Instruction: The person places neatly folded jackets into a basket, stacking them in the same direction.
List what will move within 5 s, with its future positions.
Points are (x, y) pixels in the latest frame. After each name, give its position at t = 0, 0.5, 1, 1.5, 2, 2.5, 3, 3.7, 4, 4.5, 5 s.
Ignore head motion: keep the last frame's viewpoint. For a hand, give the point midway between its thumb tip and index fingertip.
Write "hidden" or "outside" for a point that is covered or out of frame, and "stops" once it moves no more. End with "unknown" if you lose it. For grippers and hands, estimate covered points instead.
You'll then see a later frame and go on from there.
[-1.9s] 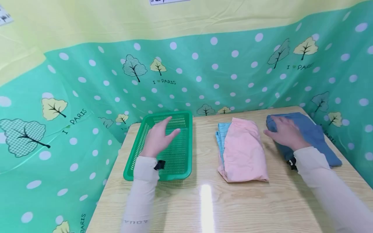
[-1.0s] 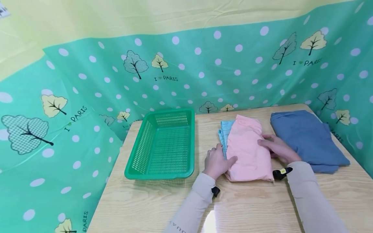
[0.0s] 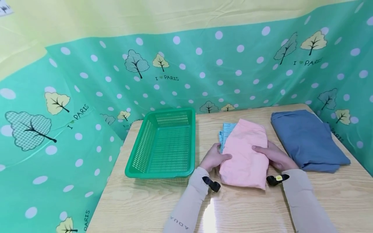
folded pink and light blue clothes stack: (244, 154) (242, 155) (241, 154) (241, 155) (242, 152) (226, 142) (195, 132) (168, 132) (166, 134) (165, 139) (166, 145)
left hand: (224, 149) (232, 155) (229, 146) (230, 147) (228, 143) (209, 132) (179, 122) (151, 124) (150, 128) (148, 138) (146, 139)
right hand: (252, 143) (250, 146) (248, 147) (248, 148) (250, 143) (236, 131) (205, 125) (179, 121) (176, 124) (172, 125) (175, 126)

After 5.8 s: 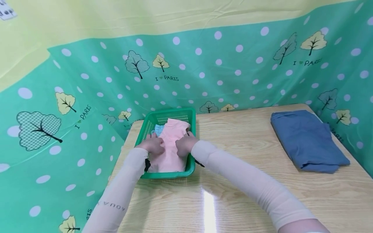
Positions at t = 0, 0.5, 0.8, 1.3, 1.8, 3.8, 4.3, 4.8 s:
folded dark blue jacket: (307, 141) (307, 141) (307, 141) (307, 141) (307, 141) (292, 141) (283, 141) (279, 143)
left hand: (161, 145) (161, 151) (166, 145) (195, 132) (243, 135) (268, 145) (263, 143) (261, 148)
right hand: (176, 151) (175, 152) (178, 148) (213, 135) (250, 120) (314, 146) (305, 144) (294, 142)

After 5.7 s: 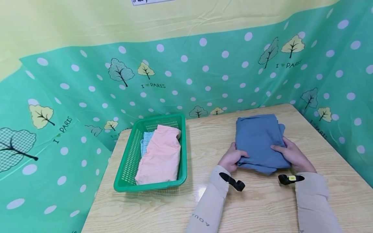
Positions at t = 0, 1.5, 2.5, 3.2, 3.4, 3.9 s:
folded dark blue jacket: (261, 143) (250, 139) (225, 133) (192, 134) (185, 136) (172, 140)
left hand: (245, 150) (236, 138) (207, 134) (173, 135) (165, 138) (153, 144)
right hand: (273, 139) (260, 135) (237, 126) (204, 128) (197, 131) (185, 135)

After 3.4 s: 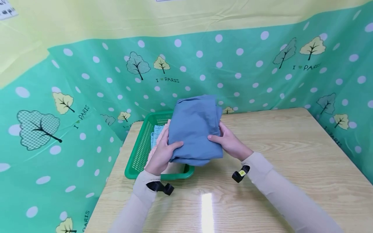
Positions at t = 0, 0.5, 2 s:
folded dark blue jacket: (196, 129) (182, 133) hidden
left hand: (176, 132) (164, 137) unknown
right hand: (207, 127) (195, 131) unknown

